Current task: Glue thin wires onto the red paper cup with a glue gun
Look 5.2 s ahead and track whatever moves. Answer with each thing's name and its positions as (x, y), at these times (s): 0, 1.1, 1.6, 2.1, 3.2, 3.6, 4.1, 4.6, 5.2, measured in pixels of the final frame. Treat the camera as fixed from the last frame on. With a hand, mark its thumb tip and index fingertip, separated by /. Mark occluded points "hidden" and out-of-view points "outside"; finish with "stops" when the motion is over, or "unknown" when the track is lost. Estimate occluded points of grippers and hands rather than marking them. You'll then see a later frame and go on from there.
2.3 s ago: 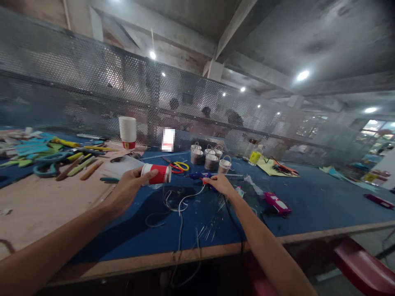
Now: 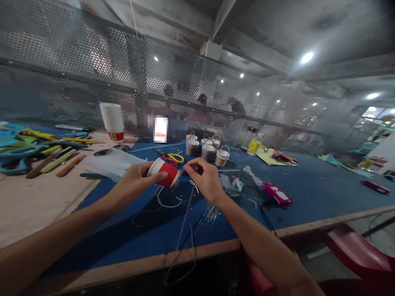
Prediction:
red paper cup: (165, 173) (166, 174) (165, 174) (166, 176) (162, 173) (156, 163) (153, 161) stops
blue hot glue gun: (189, 172) (189, 172) (189, 172) (189, 172) (189, 172) (189, 172) (189, 172) (189, 172) (199, 174)
long thin white wire: (185, 218) (185, 217) (184, 217) (184, 218) (175, 218) (176, 219) (181, 218) (186, 217) (176, 219)
short thin white wire: (194, 186) (194, 186) (194, 186) (194, 186) (194, 186) (194, 186) (193, 179) (237, 137) (235, 169)
left hand: (171, 173)/(171, 171) (170, 176)/(173, 169) (169, 179)/(172, 169) (168, 179)/(171, 170) (166, 170)/(165, 175) (160, 164)/(161, 162) unknown
right hand: (185, 166)/(186, 168) (184, 168)/(185, 170) (183, 169)/(184, 172) (181, 172)/(184, 175) (182, 168)/(180, 170) (189, 168)/(183, 167) (190, 183)/(189, 182) (227, 147)/(226, 148) (201, 179)/(210, 182)

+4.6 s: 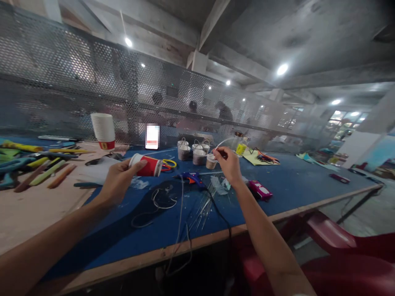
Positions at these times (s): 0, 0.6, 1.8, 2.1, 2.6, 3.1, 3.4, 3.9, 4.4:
blue hot glue gun: (194, 178) (192, 177) (192, 162) (190, 169) (188, 171) stops
long thin white wire: (181, 215) (172, 218) (166, 213) (168, 213) stops
short thin white wire: (222, 142) (223, 170) stops
left hand: (149, 163)/(149, 163) (149, 163)/(151, 163) (152, 163)/(152, 169) (152, 165)/(153, 167) (152, 165)/(153, 167) (152, 167)/(154, 167) (153, 166)/(153, 171) (154, 165)/(151, 174) (154, 166)/(151, 174)
right hand: (214, 151)/(214, 152) (193, 181)/(201, 183) (188, 170)/(187, 174) (183, 178)/(185, 181) (182, 180)/(184, 181) (182, 180)/(185, 179) (182, 181)/(185, 180) (182, 181)/(186, 185) (182, 180)/(186, 186)

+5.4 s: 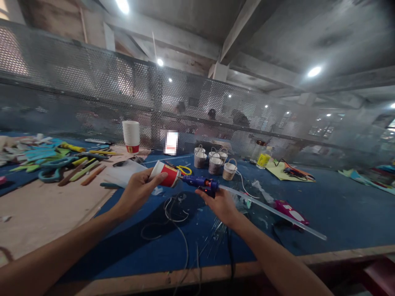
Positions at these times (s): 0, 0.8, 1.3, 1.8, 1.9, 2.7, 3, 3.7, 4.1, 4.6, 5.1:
blue hot glue gun: (204, 183) (205, 182) (205, 183) (205, 182) (205, 182) (206, 181) (205, 181) (215, 176) (210, 182) (210, 188) (193, 189)
right hand: (196, 191)/(200, 194) (198, 188)/(201, 195) (197, 189)/(202, 198) (198, 188)/(203, 196) (198, 188)/(202, 194) (199, 187)/(202, 193) (199, 187)/(201, 194) (207, 180)/(206, 187) (204, 186)/(205, 195) (205, 189)/(212, 202) (208, 180)/(215, 190)

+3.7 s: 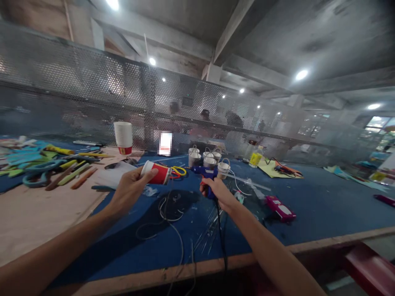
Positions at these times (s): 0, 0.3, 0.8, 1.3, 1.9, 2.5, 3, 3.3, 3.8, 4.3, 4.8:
red paper cup: (156, 173) (156, 173) (158, 175) (158, 175) (160, 177) (165, 183) stops
blue hot glue gun: (208, 175) (204, 181) (204, 187) (187, 188) stops
long thin white wire: (176, 230) (177, 231) (177, 233) (178, 233) (179, 231) (183, 230) stops
left hand: (158, 172)/(157, 175) (158, 170)/(160, 172) (161, 172)/(162, 175) (161, 171)/(162, 174) (164, 177)/(165, 176) (169, 182)/(170, 183) (170, 182)/(169, 185) (169, 182)/(170, 184) (169, 184)/(171, 183) (170, 186)/(173, 183) (169, 188)/(173, 182)
right hand: (201, 179)/(201, 186) (198, 185)/(200, 194) (199, 188)/(206, 200) (202, 180)/(209, 189) (178, 181)/(181, 182) (182, 176)/(182, 180) (182, 176)/(183, 180) (182, 176)/(183, 180) stops

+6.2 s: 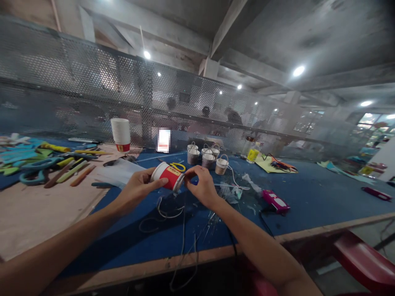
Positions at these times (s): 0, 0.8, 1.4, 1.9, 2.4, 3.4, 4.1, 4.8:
red paper cup: (168, 177) (163, 170) (162, 166) (153, 168) (155, 168) stops
blue hot glue gun: (188, 183) (188, 183) (203, 186) (204, 170) (200, 169) (195, 177) stops
long thin white wire: (184, 224) (185, 221) (181, 220) (176, 221) stops
left hand: (171, 179)/(171, 176) (166, 173)/(169, 170) (164, 171)/(167, 167) (156, 171)/(159, 169) (158, 172)/(162, 171) (161, 176)/(163, 174) stops
right hand: (185, 179)/(185, 176) (188, 178)/(182, 175) (204, 190)/(211, 194) (206, 174)/(205, 181) (195, 177)/(196, 178) (191, 185)/(193, 182) (191, 185)/(194, 183) (191, 186)/(194, 185)

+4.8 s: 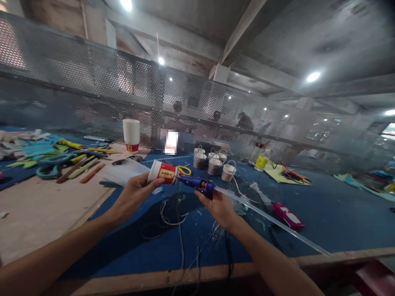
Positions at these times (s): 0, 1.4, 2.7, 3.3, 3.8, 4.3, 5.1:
blue hot glue gun: (201, 185) (201, 185) (204, 182) (204, 181) (204, 182) (210, 178) (200, 191)
right hand: (197, 193)/(199, 191) (198, 192)/(200, 190) (200, 189)/(201, 192) (200, 189)/(202, 190) (199, 190)/(201, 189) (205, 184)/(205, 186) (205, 191)/(211, 193)

